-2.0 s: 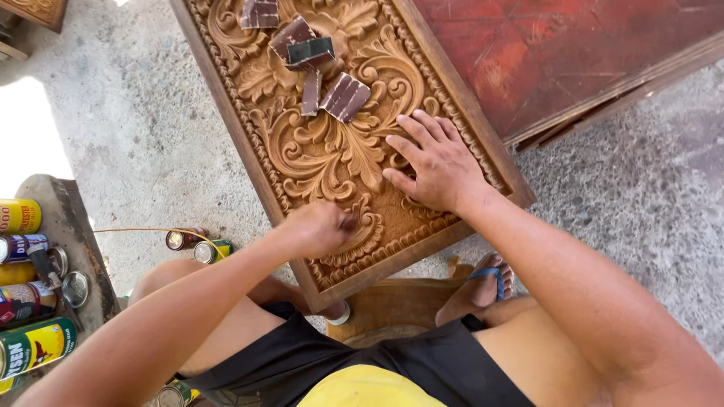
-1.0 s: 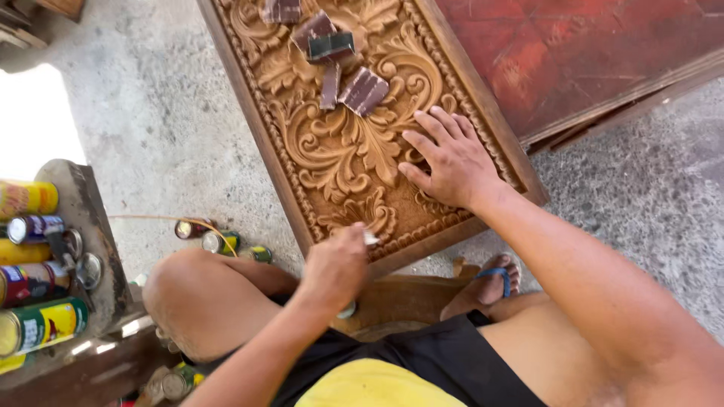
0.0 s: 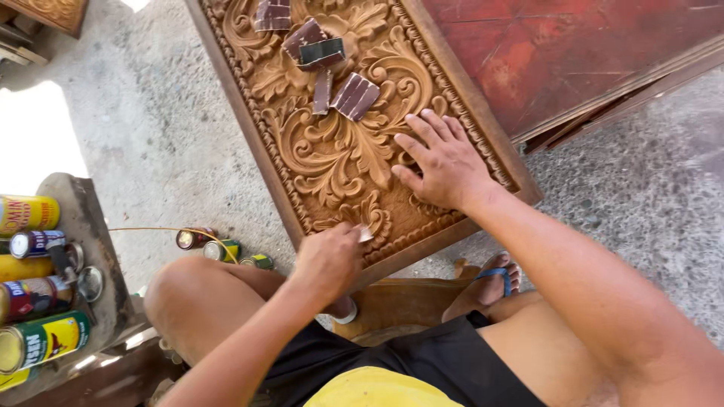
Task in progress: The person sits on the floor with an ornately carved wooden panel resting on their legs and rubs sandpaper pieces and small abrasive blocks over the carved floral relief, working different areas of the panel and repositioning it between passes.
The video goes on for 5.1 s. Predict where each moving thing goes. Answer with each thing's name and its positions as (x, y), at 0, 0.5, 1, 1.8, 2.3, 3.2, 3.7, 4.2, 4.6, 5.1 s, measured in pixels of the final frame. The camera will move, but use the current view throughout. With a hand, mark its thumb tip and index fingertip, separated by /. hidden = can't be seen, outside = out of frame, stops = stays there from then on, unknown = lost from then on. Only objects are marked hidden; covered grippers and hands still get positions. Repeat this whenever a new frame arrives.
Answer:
folded brown sandpaper piece with white backing: (363, 233) (354, 222) (358, 215) (384, 170) (449, 200) (401, 236) (402, 237) (396, 232) (401, 232) (394, 229)
left hand: (357, 240)/(359, 231) (355, 234)/(347, 233) (367, 229)/(353, 236) (377, 166)/(374, 159) (397, 219)/(389, 216) (355, 128)/(318, 96) (352, 131)/(317, 102) stops
right hand: (398, 169)/(400, 135) (397, 171)/(400, 135) (397, 171)/(401, 135) (406, 169)/(401, 163) (443, 204)/(433, 198) (417, 240)/(419, 245) (408, 245)/(417, 250) (401, 247)/(417, 253) (412, 244)/(416, 244) (400, 244)/(408, 250)

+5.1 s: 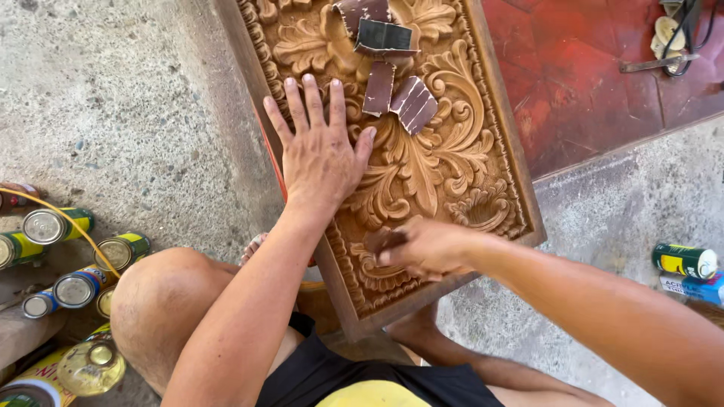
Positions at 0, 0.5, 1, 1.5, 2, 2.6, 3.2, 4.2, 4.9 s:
folded brown sandpaper piece with white backing: (386, 241) (380, 246) (379, 257) (384, 267) (399, 234) (386, 244) (453, 187) (429, 192) (347, 244)
left hand: (367, 128)/(329, 80) (368, 129)/(328, 78) (367, 130)/(327, 82) (366, 129)/(329, 78) (368, 129)/(328, 80) (365, 128)/(326, 79) (369, 230)/(375, 222) (433, 191)/(412, 175) (344, 251)/(354, 235)
right hand: (396, 259)/(396, 263) (405, 260)/(419, 259) (393, 269)/(390, 270) (405, 271)/(392, 271) (421, 246)/(423, 252) (393, 261)/(415, 256) (452, 201)/(462, 206) (443, 187)/(427, 176) (443, 188)/(439, 177)

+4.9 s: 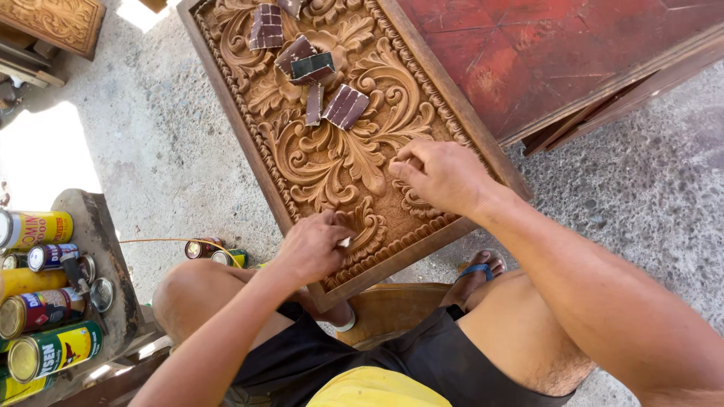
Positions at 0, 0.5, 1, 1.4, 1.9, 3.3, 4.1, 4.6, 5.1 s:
folded brown sandpaper piece with white backing: (344, 239) (340, 230) (356, 217) (343, 232) (350, 219) (350, 220) (361, 213) (354, 222) (350, 219)
left hand: (340, 244)/(352, 231) (337, 243)/(329, 241) (355, 234)/(342, 242) (348, 243)/(338, 245) (352, 234)/(340, 236) (358, 234)/(346, 239) (358, 231)/(345, 224) (350, 237)/(337, 244) (357, 235)/(346, 239)
right hand: (394, 170)/(402, 162) (383, 185)/(392, 162) (386, 225)/(377, 151) (384, 222)/(376, 152) (385, 221)/(376, 149) (387, 223)/(378, 152) (390, 219)/(379, 147) stops

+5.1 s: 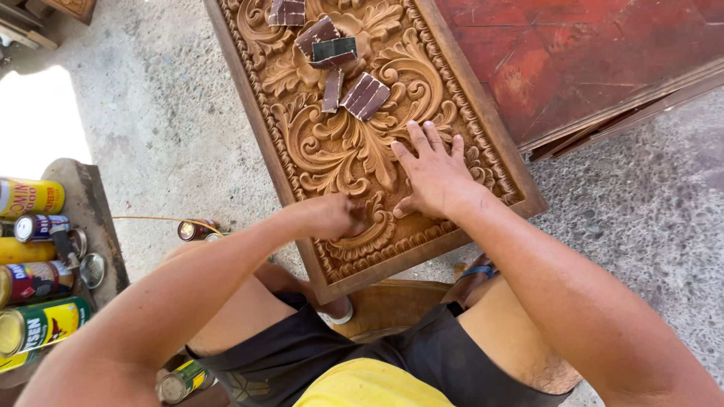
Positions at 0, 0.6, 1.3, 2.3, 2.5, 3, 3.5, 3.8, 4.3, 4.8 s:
folded brown sandpaper piece with white backing: (358, 211) (358, 232) hidden (363, 249) (372, 237) (390, 208) (514, 188) (525, 189) (578, 177) (519, 253)
left hand: (364, 228)/(351, 231) (365, 241)/(353, 243) (371, 235)/(362, 236) (353, 251)/(352, 241) (368, 240)/(362, 239) (400, 224)/(392, 224) (391, 234)/(375, 228) (392, 228)/(373, 223) (300, 206)/(282, 195) (292, 194)/(263, 162)
right hand: (398, 213)/(396, 141) (400, 213)/(397, 141) (401, 211)/(399, 137) (416, 213)/(419, 144) (420, 215)/(421, 144) (422, 212)/(422, 145) (491, 206)/(500, 191) (500, 209)/(508, 201) (557, 186)/(563, 169) (502, 260)/(504, 254)

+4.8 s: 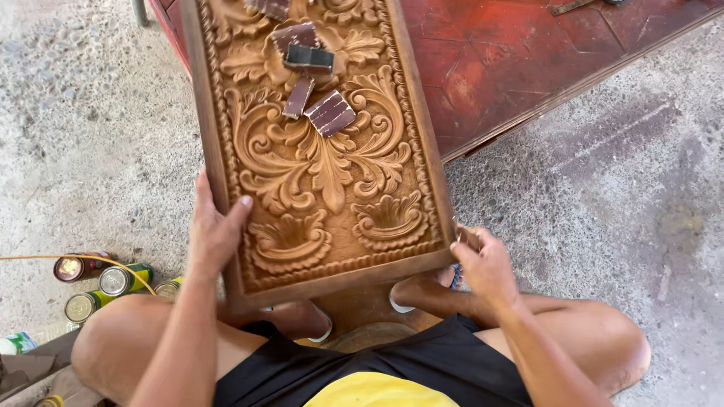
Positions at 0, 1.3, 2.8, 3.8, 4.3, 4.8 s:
carved wooden panel: (320, 136) (321, 146) (323, 146) (324, 143) (321, 140) (318, 121)
folded brown sandpaper piece with white backing: (466, 239) (348, 256) (351, 251) (356, 247) (347, 243) (348, 241)
left hand: (246, 202)/(203, 169) (231, 172)/(190, 139) (231, 171)/(191, 140) (230, 170)/(189, 142) (227, 168)/(187, 139) (223, 194)/(180, 180)
right hand: (454, 246)/(453, 241) (369, 263)/(346, 239) (366, 256)/(348, 237) (358, 254)/(348, 237) (354, 248)/(343, 231) (356, 244)/(344, 232)

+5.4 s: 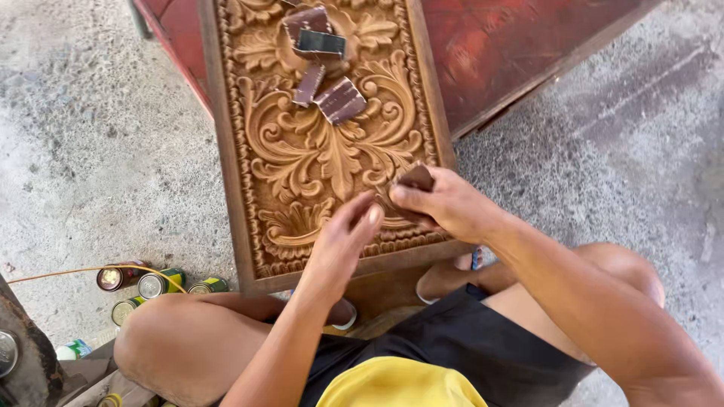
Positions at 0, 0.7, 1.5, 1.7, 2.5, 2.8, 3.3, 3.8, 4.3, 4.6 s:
folded brown sandpaper piece with white backing: (413, 188) (388, 239) (381, 236) (404, 241) (405, 242) (410, 238) (421, 229) (404, 236) (404, 243) (400, 252)
left hand: (370, 215)/(371, 203) (378, 251)/(393, 234) (376, 246)/(385, 225) (392, 247)/(398, 225) (389, 245)/(403, 226) (399, 247)/(406, 226) (404, 245)/(405, 232) (393, 244)/(412, 216) (395, 251)/(406, 225) (392, 258)/(406, 233)
right hand: (403, 198)/(400, 201) (396, 146)/(412, 104) (394, 150)/(411, 109) stops

